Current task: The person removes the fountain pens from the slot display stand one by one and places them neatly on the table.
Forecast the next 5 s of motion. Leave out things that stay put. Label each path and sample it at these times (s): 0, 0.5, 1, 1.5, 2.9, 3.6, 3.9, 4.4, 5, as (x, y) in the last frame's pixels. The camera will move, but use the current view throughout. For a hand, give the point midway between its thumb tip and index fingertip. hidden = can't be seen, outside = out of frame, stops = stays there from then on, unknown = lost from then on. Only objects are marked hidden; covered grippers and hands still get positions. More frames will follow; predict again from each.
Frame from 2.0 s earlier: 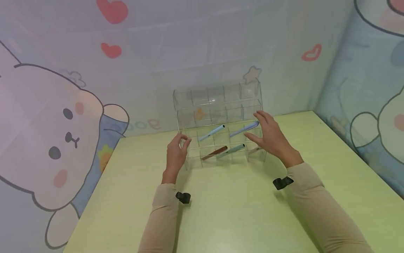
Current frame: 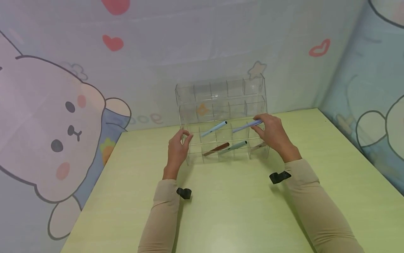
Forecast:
lavender fountain pen: (247, 126) (250, 123) (259, 117) (269, 112) (281, 109) (282, 110) (279, 112) (275, 119) (274, 130)
right hand: (249, 124) (252, 120) (261, 113) (272, 105) (280, 100) (279, 100) (276, 101) (274, 104) (270, 114)

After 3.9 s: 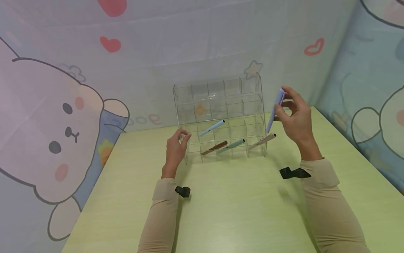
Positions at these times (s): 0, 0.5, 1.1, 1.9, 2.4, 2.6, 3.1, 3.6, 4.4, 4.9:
lavender fountain pen: (275, 110) (272, 117) (270, 128) (251, 143) (243, 150) (241, 151) (233, 160) (224, 176) (219, 184) (218, 186)
right hand: (272, 99) (271, 102) (267, 112) (246, 126) (236, 133) (235, 133) (226, 143) (216, 158) (213, 167) (213, 169)

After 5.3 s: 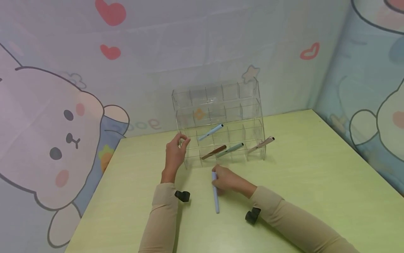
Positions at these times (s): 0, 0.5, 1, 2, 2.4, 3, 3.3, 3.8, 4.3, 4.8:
right hand: (211, 174) (212, 176) (210, 179) (209, 165) (213, 155) (217, 145) (219, 135) (220, 128) (217, 125) (214, 125)

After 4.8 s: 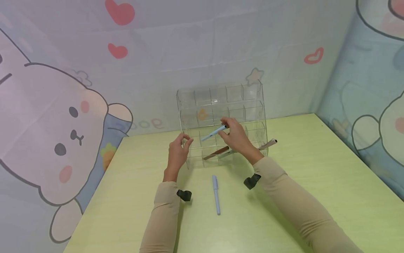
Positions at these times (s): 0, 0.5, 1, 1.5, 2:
light blue fountain pen: (214, 133) (214, 133) (215, 132) (218, 127) (222, 124)
right hand: (217, 126) (217, 128) (218, 127) (221, 122) (224, 119)

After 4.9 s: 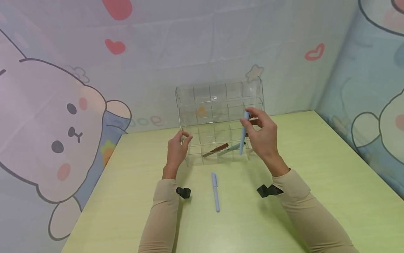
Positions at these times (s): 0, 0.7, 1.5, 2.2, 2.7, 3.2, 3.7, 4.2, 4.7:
light blue fountain pen: (244, 133) (243, 135) (243, 146) (248, 159) (246, 168) (241, 176) (234, 181) (227, 182) (223, 186)
right hand: (238, 116) (237, 119) (236, 128) (237, 141) (233, 151) (227, 158) (222, 162) (219, 166) (217, 170)

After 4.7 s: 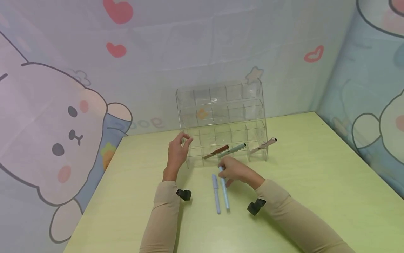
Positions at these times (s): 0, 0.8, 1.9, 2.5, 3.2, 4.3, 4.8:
right hand: (218, 172) (215, 178) (218, 174) (218, 173) (218, 173) (219, 173) (217, 163)

